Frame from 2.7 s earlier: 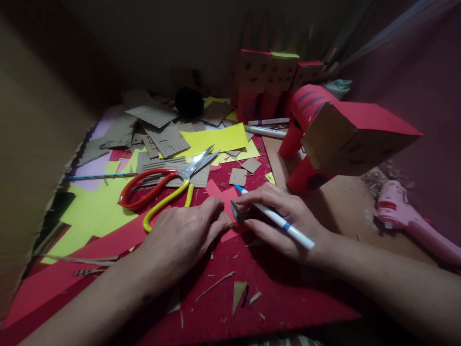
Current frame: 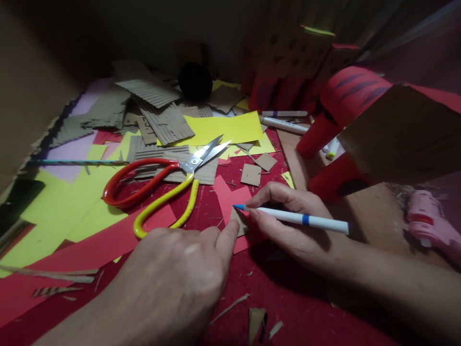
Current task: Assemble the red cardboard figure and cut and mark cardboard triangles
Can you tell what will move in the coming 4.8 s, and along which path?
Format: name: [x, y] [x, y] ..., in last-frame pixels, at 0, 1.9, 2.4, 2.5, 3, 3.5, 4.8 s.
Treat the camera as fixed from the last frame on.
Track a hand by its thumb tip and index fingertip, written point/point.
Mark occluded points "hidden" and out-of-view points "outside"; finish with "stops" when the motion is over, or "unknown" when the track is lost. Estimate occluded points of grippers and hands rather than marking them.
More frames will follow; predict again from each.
white marker with blue tip: [292, 217] [300, 215] [304, 214] [300, 214] [303, 213] [308, 214] [296, 213]
right hand: [249, 213]/[250, 216] [258, 215]/[260, 219] [262, 217]/[264, 220] [258, 216]/[260, 221] [261, 217]/[262, 219] [265, 221]/[267, 222] [256, 213]/[257, 217]

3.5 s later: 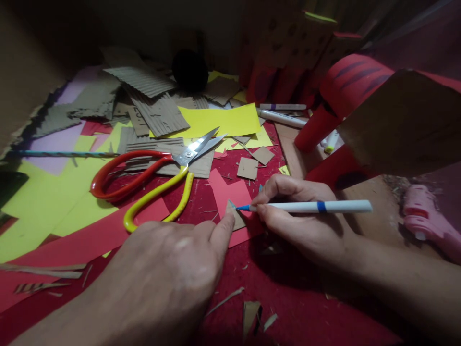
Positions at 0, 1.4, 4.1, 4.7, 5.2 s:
white marker with blue tip: [305, 207] [292, 206] [309, 208] [304, 207] [307, 209]
left hand: [202, 245]/[233, 219] [218, 266]/[234, 212] [206, 246]/[233, 221] stops
right hand: [260, 215]/[262, 215] [251, 207]/[252, 210] [262, 216]/[264, 217] [261, 214]/[262, 216] [264, 217]/[266, 220]

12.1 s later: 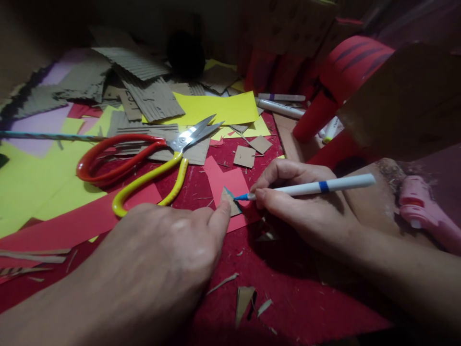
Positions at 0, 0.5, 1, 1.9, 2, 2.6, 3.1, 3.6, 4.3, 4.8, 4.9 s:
white marker with blue tip: [305, 189] [304, 191] [309, 192] [316, 187] [314, 188] [312, 192] [303, 190] [294, 191] [299, 193] [292, 192] [294, 192]
right hand: [254, 197]/[259, 200] [254, 200]/[256, 200] [258, 204]/[262, 205] [261, 202]/[271, 207] [261, 201]/[271, 204] [259, 206]/[269, 211] [256, 201]/[260, 200] [250, 202]/[256, 202] [255, 201]/[260, 204] [252, 199]/[253, 201] [254, 201]/[256, 203]

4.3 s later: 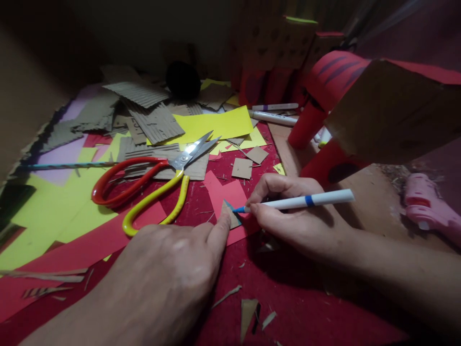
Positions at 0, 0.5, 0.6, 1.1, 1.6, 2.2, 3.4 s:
left hand: [203, 252]/[231, 228] [201, 253]/[234, 218] [202, 252]/[232, 223] [202, 253]/[228, 233] [200, 253]/[229, 228] [203, 251]/[230, 229] [202, 246]/[233, 221]

